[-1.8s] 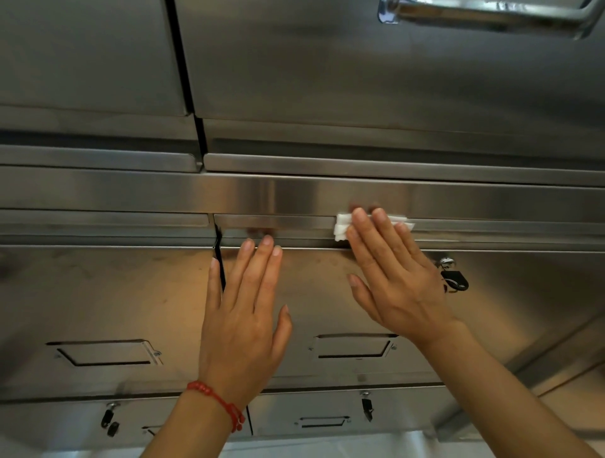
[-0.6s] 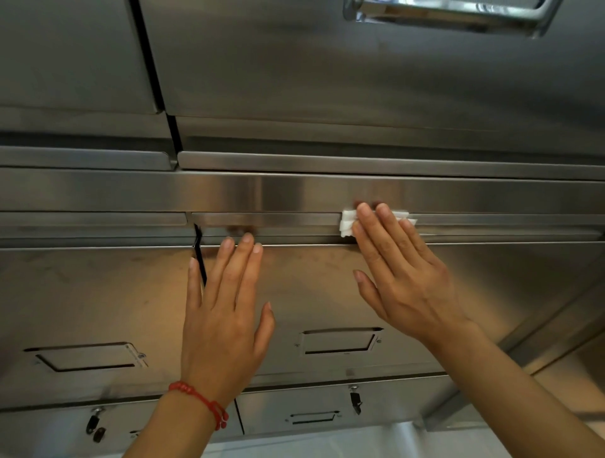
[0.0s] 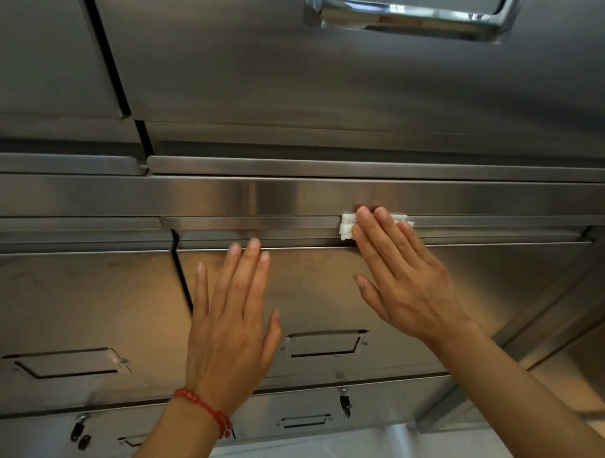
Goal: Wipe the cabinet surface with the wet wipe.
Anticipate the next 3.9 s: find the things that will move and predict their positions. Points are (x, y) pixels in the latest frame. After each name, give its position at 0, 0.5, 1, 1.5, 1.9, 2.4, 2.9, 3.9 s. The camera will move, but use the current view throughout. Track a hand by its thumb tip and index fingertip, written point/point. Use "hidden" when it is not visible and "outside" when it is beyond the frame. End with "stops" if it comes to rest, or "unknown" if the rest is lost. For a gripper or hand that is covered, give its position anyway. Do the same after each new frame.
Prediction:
folded white wet wipe: (374, 227) (386, 227) (385, 226) (389, 226) (396, 227) (409, 227) (403, 226) (422, 227)
left hand: (272, 303)/(259, 249) (312, 300)/(303, 245) (319, 293)/(314, 244) stops
right hand: (357, 261)/(359, 214) (366, 264)/(372, 216) (362, 266)/(370, 216) (369, 267)/(375, 216) (377, 266)/(383, 216) (385, 265)/(394, 215) (384, 266)/(386, 215) (397, 264)/(406, 214)

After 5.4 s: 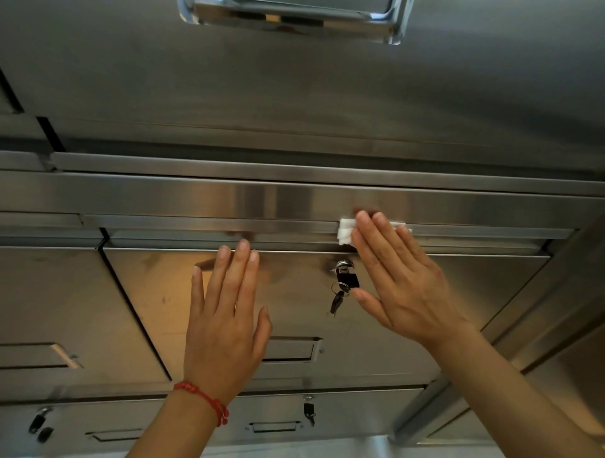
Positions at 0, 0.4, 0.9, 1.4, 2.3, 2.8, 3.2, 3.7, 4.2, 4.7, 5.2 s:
folded white wet wipe: (372, 232) (383, 232) (399, 232) (405, 233) (412, 233) (420, 233) (418, 234) (422, 234) (441, 236) stops
left hand: (263, 300)/(249, 248) (265, 300)/(250, 249) (291, 300)/(275, 248) (310, 305)/(297, 253) (313, 302)/(298, 253) (315, 302)/(297, 252) (315, 302)/(298, 251) (321, 297)/(298, 250) (326, 296)/(299, 250) (326, 296)/(299, 250) (318, 301)/(299, 250)
right hand: (347, 277)/(358, 219) (356, 276)/(366, 219) (373, 274)/(383, 217) (380, 273)/(387, 219) (392, 273)/(396, 219) (395, 269)/(405, 218) (418, 243)/(407, 218) (431, 239)/(406, 217) (449, 240)/(427, 215) stops

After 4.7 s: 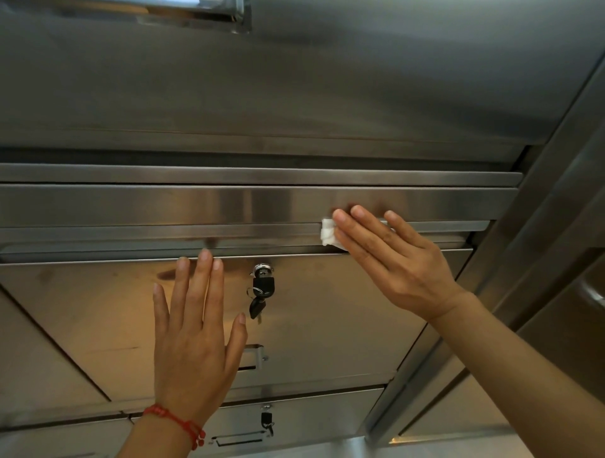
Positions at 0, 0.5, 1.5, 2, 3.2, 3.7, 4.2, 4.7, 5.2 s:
folded white wet wipe: (354, 233) (355, 234) (345, 234) (353, 233) (390, 232) (387, 232) (394, 232) (413, 233) (423, 232)
left hand: (242, 303)/(214, 255) (238, 308)/(213, 255) (242, 309)/(215, 256) (258, 316)/(243, 262) (310, 296)/(297, 251) stops
right hand: (366, 239)/(338, 213) (367, 238)/(337, 214) (357, 238)/(329, 215) (365, 234)/(340, 215) (399, 233)/(378, 214) (396, 234)/(374, 215) (404, 233)/(383, 214) (420, 231)/(401, 215) (429, 229)/(410, 214)

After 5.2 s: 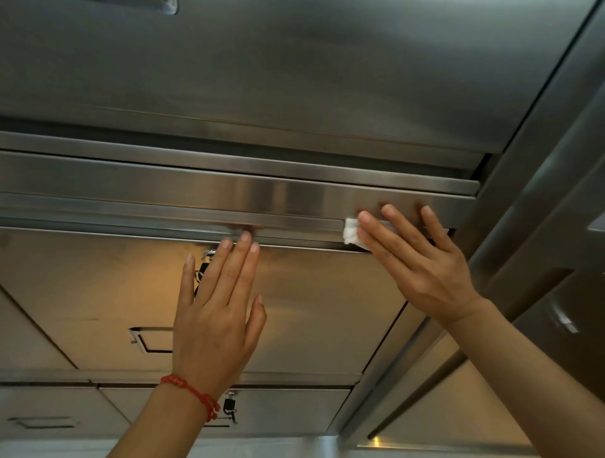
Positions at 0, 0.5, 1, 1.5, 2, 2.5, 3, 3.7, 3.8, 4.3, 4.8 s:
folded white wet wipe: (377, 234) (386, 236) (403, 237) (415, 239) (409, 239) (402, 238) (412, 239) (361, 236) (350, 234) (292, 230) (244, 226)
left hand: (255, 287)/(249, 239) (257, 287)/(249, 240) (257, 287)/(249, 239) (257, 287)/(249, 239) (257, 287)/(249, 239) (257, 287)/(249, 239) (257, 287)/(249, 239) (248, 289)/(238, 240) (238, 287)/(226, 239) (199, 285)/(187, 236) (171, 285)/(160, 235)
right hand: (386, 232)/(364, 215) (397, 234)/(373, 213) (421, 235)/(393, 215) (436, 235)/(406, 216) (430, 234)/(400, 214) (421, 234)/(392, 213) (436, 235)/(404, 216) (374, 231)/(348, 211) (364, 231)/(336, 210) (311, 225)/(279, 205) (264, 224)/(228, 201)

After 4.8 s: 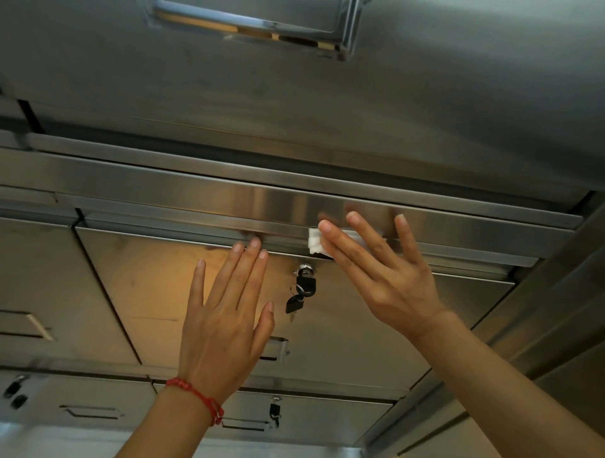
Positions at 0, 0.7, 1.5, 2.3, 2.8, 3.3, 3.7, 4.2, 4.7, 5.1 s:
folded white wet wipe: (341, 245) (287, 237) (268, 243) (186, 282) (101, 288) outside outside outside outside (18, 202)
left hand: (267, 296)/(258, 247) (233, 294)/(227, 245) (214, 296)/(213, 247) (128, 346)/(132, 284) (57, 347)/(64, 272) outside outside outside outside outside
right hand: (359, 243)/(330, 220) (304, 238)/(275, 212) (282, 241)/(258, 219) (201, 297)/(178, 281) (127, 300)/(98, 277) outside outside outside outside (22, 230)/outside

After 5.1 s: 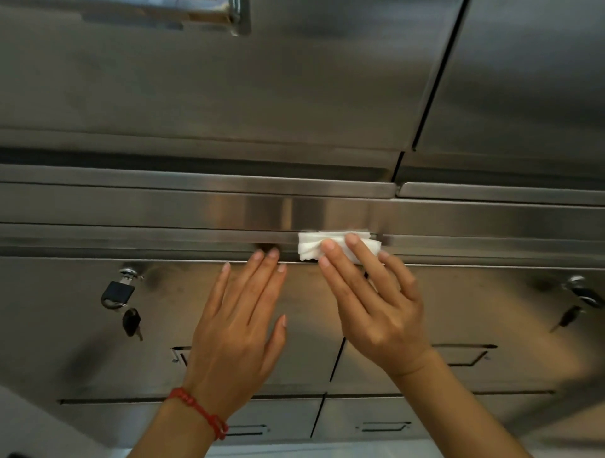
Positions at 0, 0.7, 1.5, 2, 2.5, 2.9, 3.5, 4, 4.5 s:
folded white wet wipe: (337, 246) (324, 244) (319, 242) (318, 241) (327, 241) (332, 242) (334, 241) (337, 240) (343, 240)
left hand: (281, 303)/(278, 258) (272, 304)/(272, 259) (265, 306)/(267, 258) stops
right hand: (341, 273)/(322, 247) (298, 277)/(306, 243) (294, 276)/(296, 239) (292, 276)/(285, 238) (298, 274)/(298, 237) (300, 276)/(306, 238) (303, 277)/(309, 238) (301, 277)/(314, 236) (308, 278)/(322, 237)

